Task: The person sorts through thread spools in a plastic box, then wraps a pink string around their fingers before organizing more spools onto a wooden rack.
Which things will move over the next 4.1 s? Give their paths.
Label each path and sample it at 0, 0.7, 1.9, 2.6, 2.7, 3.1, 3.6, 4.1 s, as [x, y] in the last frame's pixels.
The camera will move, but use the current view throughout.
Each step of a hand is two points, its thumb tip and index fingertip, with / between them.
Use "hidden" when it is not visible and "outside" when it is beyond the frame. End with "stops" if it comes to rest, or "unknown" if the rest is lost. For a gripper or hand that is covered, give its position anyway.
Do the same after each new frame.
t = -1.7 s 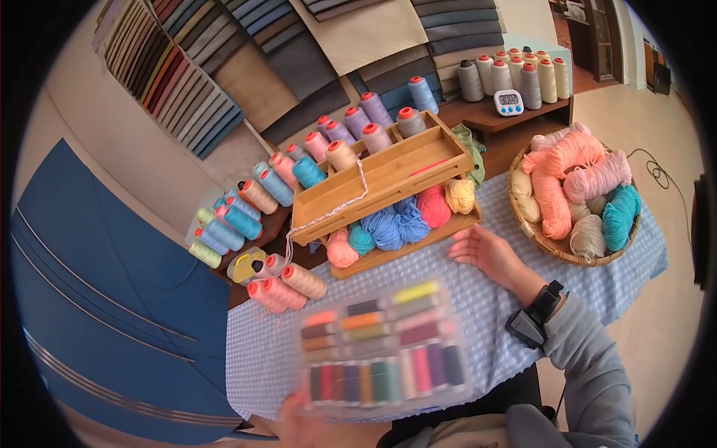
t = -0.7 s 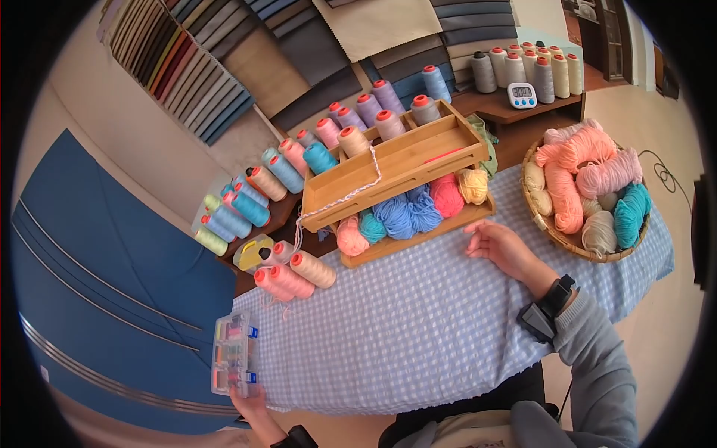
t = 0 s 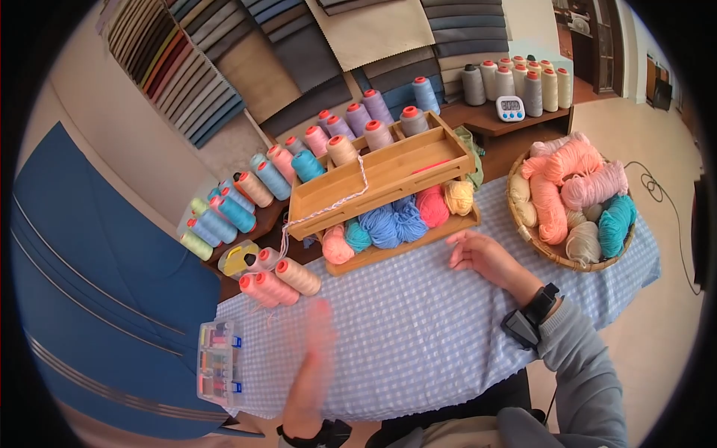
gray thread spool: [413, 121] [413, 121] [413, 121] [413, 121] [413, 121] [413, 121] [409, 111] [404, 100]
left hand: [310, 340]/[313, 304] [365, 278]/[372, 263] [385, 290]/[388, 275] [385, 289]/[391, 278] [384, 288]/[391, 278] [378, 287]/[385, 275] stops
right hand: [464, 242]/[449, 243] [459, 245]/[444, 247] [458, 245]/[444, 246] [452, 244]/[438, 248] [440, 236]/[426, 242] [388, 134]/[380, 122] [411, 121]/[395, 106] [380, 75]/[373, 65]

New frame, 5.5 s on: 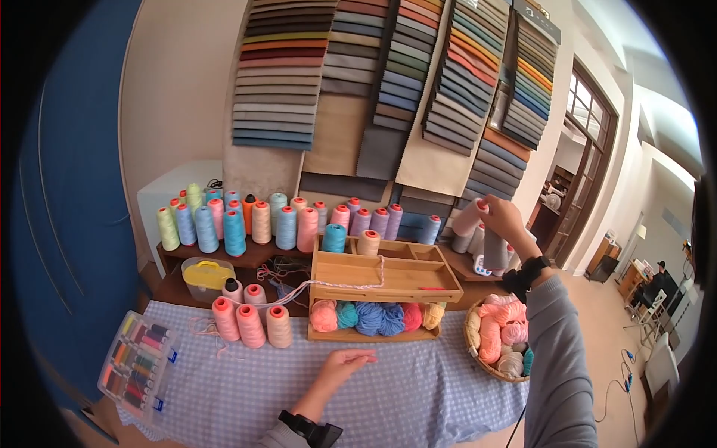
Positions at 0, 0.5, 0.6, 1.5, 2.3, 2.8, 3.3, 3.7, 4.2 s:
gray thread spool: [495, 249] [501, 280] [496, 279] [479, 259] [475, 251] [454, 246] [454, 246] [452, 234] [452, 234]
pale mauve thread spool: [468, 218] [482, 265] [476, 265] [468, 250] [469, 248] hidden hidden hidden [474, 245]
right hand: [480, 213]/[484, 206] [489, 254]/[491, 251] [484, 253]/[487, 250] [476, 236]/[480, 234] [469, 228]/[479, 222] [455, 231]/[458, 227] [460, 238]/[459, 231] [457, 241]/[458, 237] [447, 263]/[449, 259]

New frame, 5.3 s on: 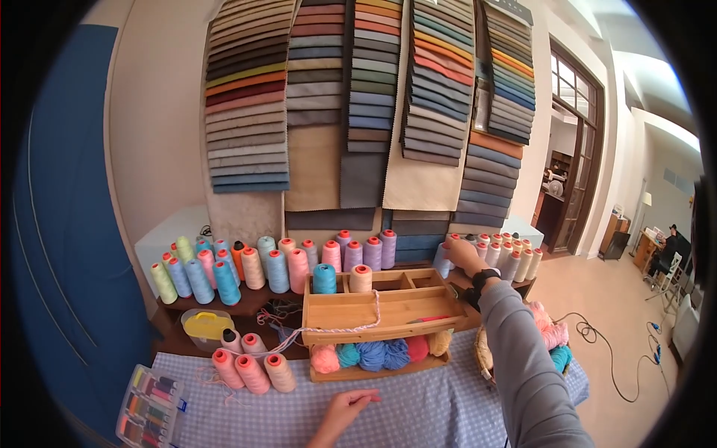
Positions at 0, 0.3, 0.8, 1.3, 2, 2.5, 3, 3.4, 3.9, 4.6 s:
light blue thread spool: [445, 261] [461, 263] stops
left hand: [370, 398]/[377, 391] [369, 398]/[377, 392] [369, 397]/[377, 392] [371, 399]/[378, 393] [371, 399]/[377, 392] [371, 398]/[376, 390] [367, 396]/[370, 385] [367, 394]/[369, 383] [351, 349]/[348, 332] [360, 264]/[367, 254]
right hand: [444, 256]/[447, 245] [467, 257]/[466, 247] [468, 254]/[467, 246] [513, 251]/[512, 241] [526, 264]/[525, 257] [464, 348]/[469, 337] [405, 395]/[393, 401] [404, 379]/[389, 386] stops

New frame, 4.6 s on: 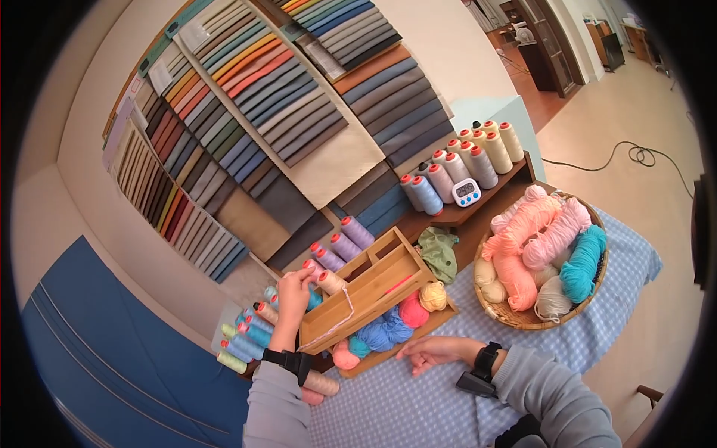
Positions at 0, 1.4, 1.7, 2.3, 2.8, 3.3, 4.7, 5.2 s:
peach thread spool: [332, 282] [393, 208] [409, 214] stops
lavender thread spool: [356, 233] [356, 233] [356, 233] [356, 233] [356, 233] [359, 233] [371, 229] [395, 209]
lavender thread spool: [344, 248] [344, 248] [344, 248] [344, 248] [344, 248] [350, 247] [359, 243] [388, 223]
left hand: [309, 277]/[310, 266] [393, 200]/[381, 186] [411, 205]/[400, 191] [402, 206]/[391, 183] [336, 244]/[331, 233] [344, 237]/[346, 221] [361, 232]/[355, 222] [386, 209]/[383, 198]

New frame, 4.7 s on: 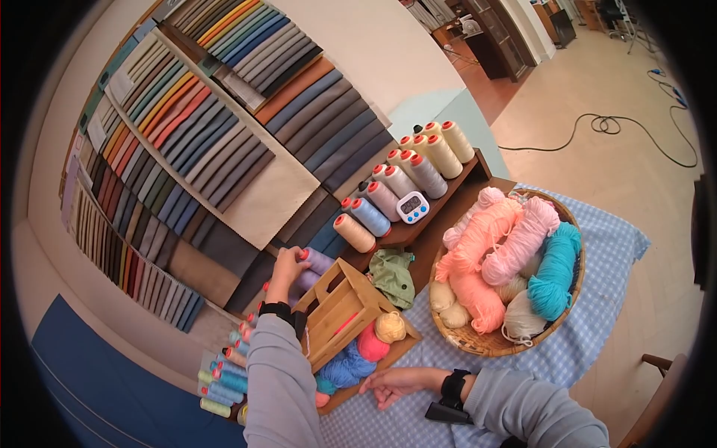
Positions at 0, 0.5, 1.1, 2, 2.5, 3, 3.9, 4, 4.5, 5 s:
lavender thread spool: [318, 261] [339, 237] stops
lavender thread spool: [308, 278] [334, 252] stops
left hand: [308, 266]/[301, 256] [330, 238]/[324, 227] [320, 246]/[322, 218] [334, 236]/[326, 225] [332, 232]/[326, 228] [330, 234]/[317, 220] [327, 244]/[318, 228] [328, 244]/[316, 224] [343, 245]/[327, 212] [339, 244]/[318, 210]

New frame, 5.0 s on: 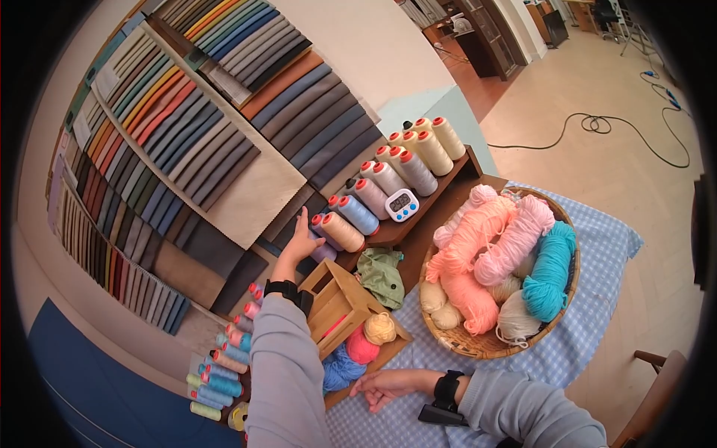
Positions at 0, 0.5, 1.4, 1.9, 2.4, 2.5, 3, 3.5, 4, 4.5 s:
light purple thread spool: hidden [272, 301] [272, 301] [270, 301] [270, 301] [270, 301] [270, 301] [275, 304] [283, 294] [325, 257]
pink thread spool: hidden hidden [261, 315] [261, 315] [261, 315] [261, 315] [261, 315] [263, 318] [272, 307] [306, 271]
left hand: [326, 243]/[305, 208] [274, 247]/[273, 236] [257, 305]/[252, 298] [254, 303]/[251, 288] [254, 306]/[256, 287] [254, 304]/[256, 286] [254, 304]/[259, 285] [266, 309]/[275, 294] [273, 295]/[283, 285] [312, 250]/[320, 247]

